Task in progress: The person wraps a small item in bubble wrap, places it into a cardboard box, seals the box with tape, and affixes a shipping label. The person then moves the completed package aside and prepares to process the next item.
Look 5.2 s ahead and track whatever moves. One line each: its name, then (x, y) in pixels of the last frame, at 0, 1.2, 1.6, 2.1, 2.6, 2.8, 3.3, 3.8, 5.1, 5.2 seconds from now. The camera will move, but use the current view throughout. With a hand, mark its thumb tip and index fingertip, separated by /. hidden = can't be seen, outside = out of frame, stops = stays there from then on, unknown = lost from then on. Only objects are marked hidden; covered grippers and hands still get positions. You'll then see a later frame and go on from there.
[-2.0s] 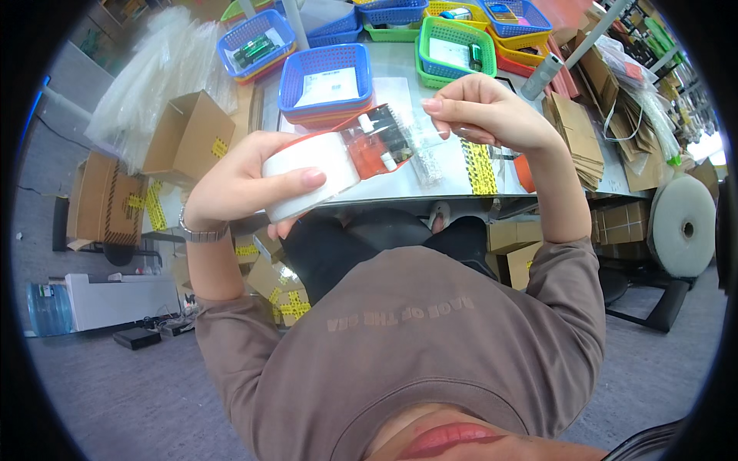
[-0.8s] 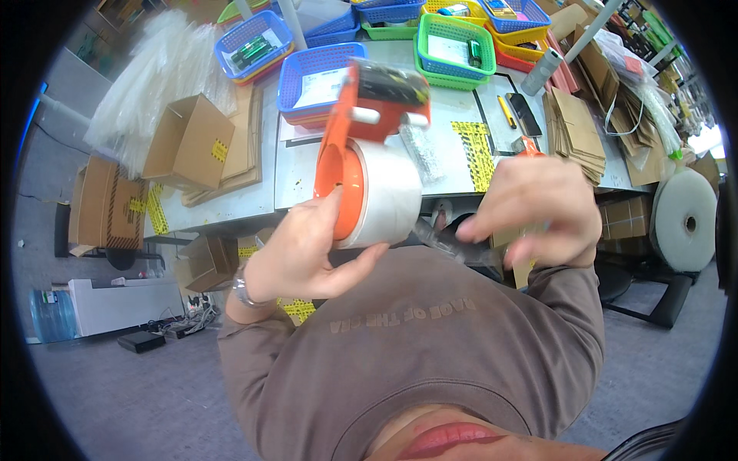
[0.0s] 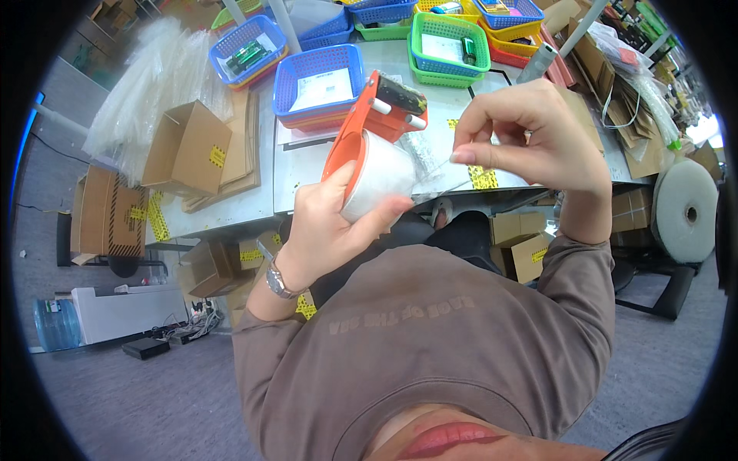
orange tape dispenser with clear tape: (375, 150) (379, 211) (367, 221) (362, 200) (360, 192) (363, 200) (374, 191) (387, 188) (388, 210) (378, 208)
strip of clear tape: (441, 181) (434, 174) (441, 187) (440, 157) (446, 146) (449, 151) (462, 133) (474, 109) (425, 105) (436, 106)
left hand: (404, 212)/(383, 172) (361, 247)/(370, 214) (339, 240)/(346, 222) (361, 230)/(361, 208) (351, 232)/(351, 207) (353, 243)/(350, 206) (357, 241)/(364, 197) (392, 232)/(384, 193) (370, 246)/(375, 214) (356, 241)/(360, 212)
right hand: (464, 150)/(467, 141) (441, 159)/(411, 189) (461, 183)/(420, 209) (464, 136)/(449, 119) (472, 109)/(462, 137) (443, 142)/(467, 145) (466, 126)/(514, 129) (475, 97)/(497, 96) (424, 83)/(415, 73) (435, 81)/(427, 71)

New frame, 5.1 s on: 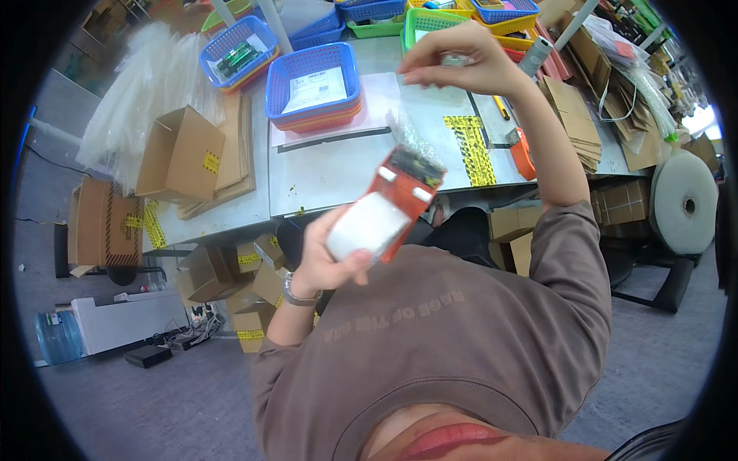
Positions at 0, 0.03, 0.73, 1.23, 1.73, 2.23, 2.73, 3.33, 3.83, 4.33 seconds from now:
orange tape dispenser with clear tape: (383, 210) (373, 208) (378, 207) (351, 214) (363, 224) (367, 217) (371, 218) (383, 241) (374, 229) (346, 146)
strip of clear tape: (415, 101) (427, 102) (447, 107) (448, 109) (429, 167) (436, 165) (435, 162) hidden hidden (466, 150)
left hand: (366, 247)/(370, 214) (351, 244)/(355, 213) (377, 239)/(368, 214) (348, 250)/(340, 217) (354, 270)/(346, 237) (368, 264)/(352, 240) (366, 265)/(359, 230) (372, 271)/(361, 268) (356, 258)/(352, 254) (375, 166)/(358, 165)
right hand: (413, 80)/(404, 70) (425, 77)/(416, 67) (447, 88)/(453, 92) (475, 68)/(455, 74) (438, 167)/(427, 155) (440, 148)/(437, 143) (441, 140)/(442, 142) (382, 172)/(399, 197) (374, 226)/(377, 235) (510, 109)/(489, 136)

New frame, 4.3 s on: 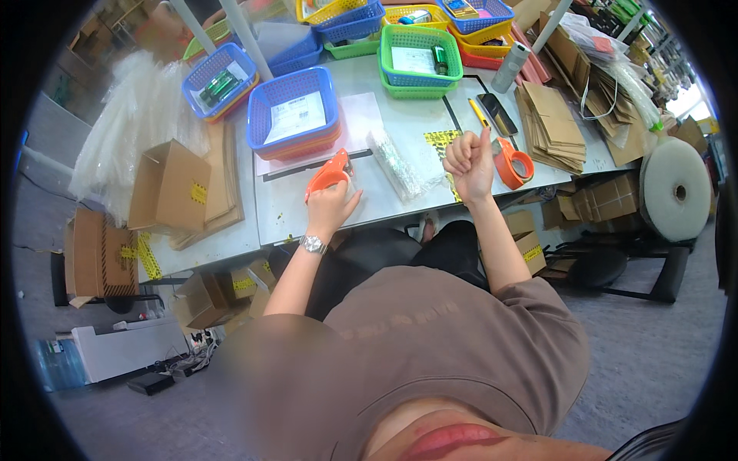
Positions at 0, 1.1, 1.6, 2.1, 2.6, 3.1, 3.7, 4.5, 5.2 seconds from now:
bubble-wrapped item: (395, 165) (395, 165) (395, 165) (395, 165) (395, 165) (395, 165) (395, 165) (406, 172) (434, 136)
strip of clear tape: (447, 173) (383, 161) (389, 155) (432, 164) (461, 171) (480, 176) hidden hidden hidden
left hand: (360, 193)/(343, 193) (358, 130)/(372, 102) (376, 146)/(368, 107) (344, 127)/(402, 105) (321, 151)/(381, 135) (276, 165)/(290, 155) (351, 194)/(318, 162) (388, 165)/(388, 175) (407, 165)/(396, 139)
right hand: (489, 128)/(469, 157) (385, 126)/(377, 89) (425, 112)/(402, 74) (372, 144)/(386, 63) (383, 211)/(370, 189) (492, 169)/(482, 166) (414, 171)/(414, 164) (406, 200)/(412, 179) (430, 146)/(430, 129)

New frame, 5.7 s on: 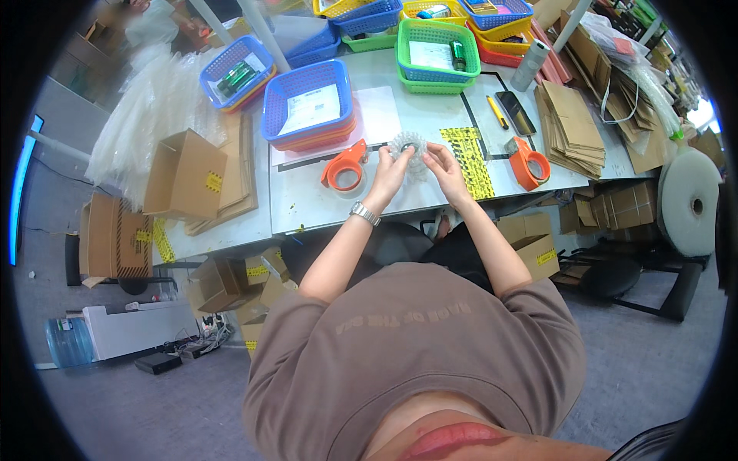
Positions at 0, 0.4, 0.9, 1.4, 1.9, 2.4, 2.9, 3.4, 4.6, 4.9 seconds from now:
orange tape dispenser with clear tape: (345, 171) (345, 171) (343, 172) (366, 170) (379, 159) (394, 182) (402, 176) (423, 181) (425, 195) (386, 189)
bubble-wrapped item: (408, 154) (401, 150) (259, 214) (283, 211) (315, 204) (306, 203) (306, 203) (352, 201) (363, 167) (350, 167)
left hand: (409, 144)/(395, 145) (400, 175)/(379, 146) (271, 218)/(251, 216) (302, 215)/(278, 210) (329, 214)/(320, 189) (365, 206)/(344, 166) (389, 208)/(377, 168) (353, 211)/(363, 183) (373, 167)/(363, 146) (355, 162)/(351, 142)
right hand: (424, 156)/(423, 144) (429, 145)/(416, 141) (352, 168)/(373, 157) (384, 165)/(388, 140) (377, 177)/(381, 143) (431, 184)/(398, 149) (423, 188)/(413, 146) (439, 186)/(428, 150) (434, 197)/(421, 166) (402, 193)/(389, 166)

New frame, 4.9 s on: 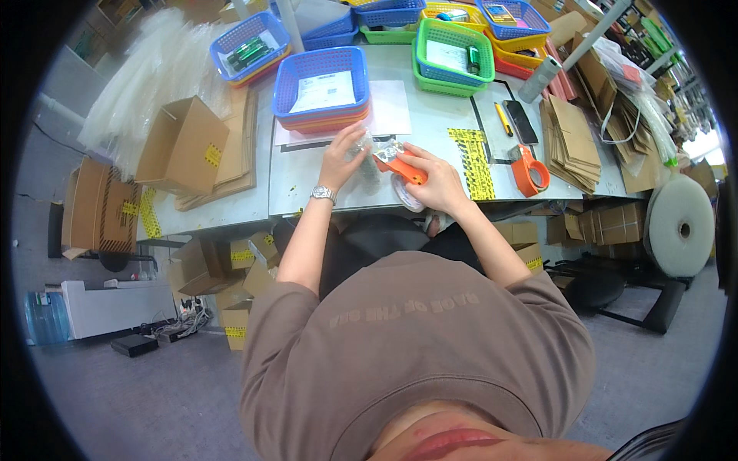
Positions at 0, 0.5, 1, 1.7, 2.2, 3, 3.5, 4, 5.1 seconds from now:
orange tape dispenser with clear tape: (404, 176) (422, 156) (456, 177) (396, 189) (431, 179) (435, 143) (438, 131) (418, 125) (399, 157)
bubble-wrapped item: (362, 152) (377, 147) (357, 173) (349, 183) (359, 176) (368, 172) (370, 162) (365, 142) (362, 137)
left hand: (365, 149)/(364, 128) (374, 174)/(391, 142) (353, 194)/(342, 151) (353, 208)/(352, 168) (358, 188)/(378, 164) (377, 187)/(387, 148) (385, 175)/(383, 148) (383, 138)/(368, 124) (362, 145)/(372, 128)
right hand: (412, 184)/(402, 156) (415, 160)/(408, 153) (459, 171)/(439, 165) (405, 192)/(386, 174) (436, 177)/(423, 154) (431, 132)/(417, 126) (432, 121)/(421, 118) (415, 116)/(403, 109) (412, 168)/(395, 138)

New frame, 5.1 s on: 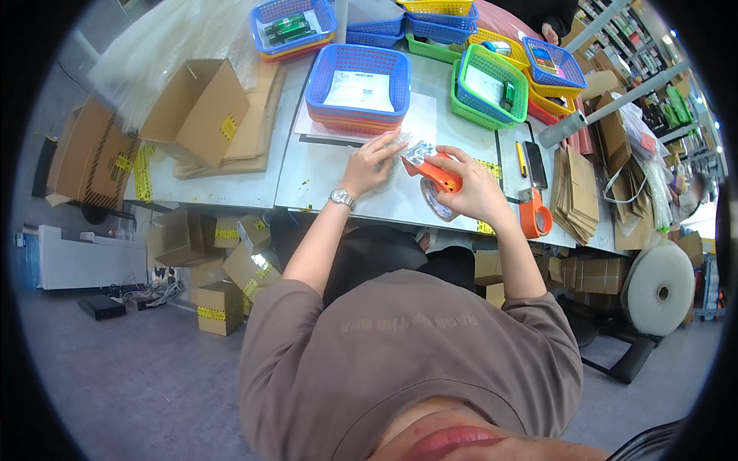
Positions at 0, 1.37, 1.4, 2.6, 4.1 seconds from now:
orange tape dispenser with clear tape: (436, 182) (486, 174) stops
bubble-wrapped item: (398, 150) (391, 172) (395, 174) (468, 162) (515, 131)
left hand: (390, 156)/(406, 142) (385, 180)/(366, 151) (387, 183)/(370, 151) (453, 175)/(457, 177) (665, 205)/(640, 217)
right hand: (441, 194)/(431, 160) (427, 190)/(445, 160) (414, 195)/(431, 160) (430, 163)/(451, 146) (570, 213)/(572, 216)

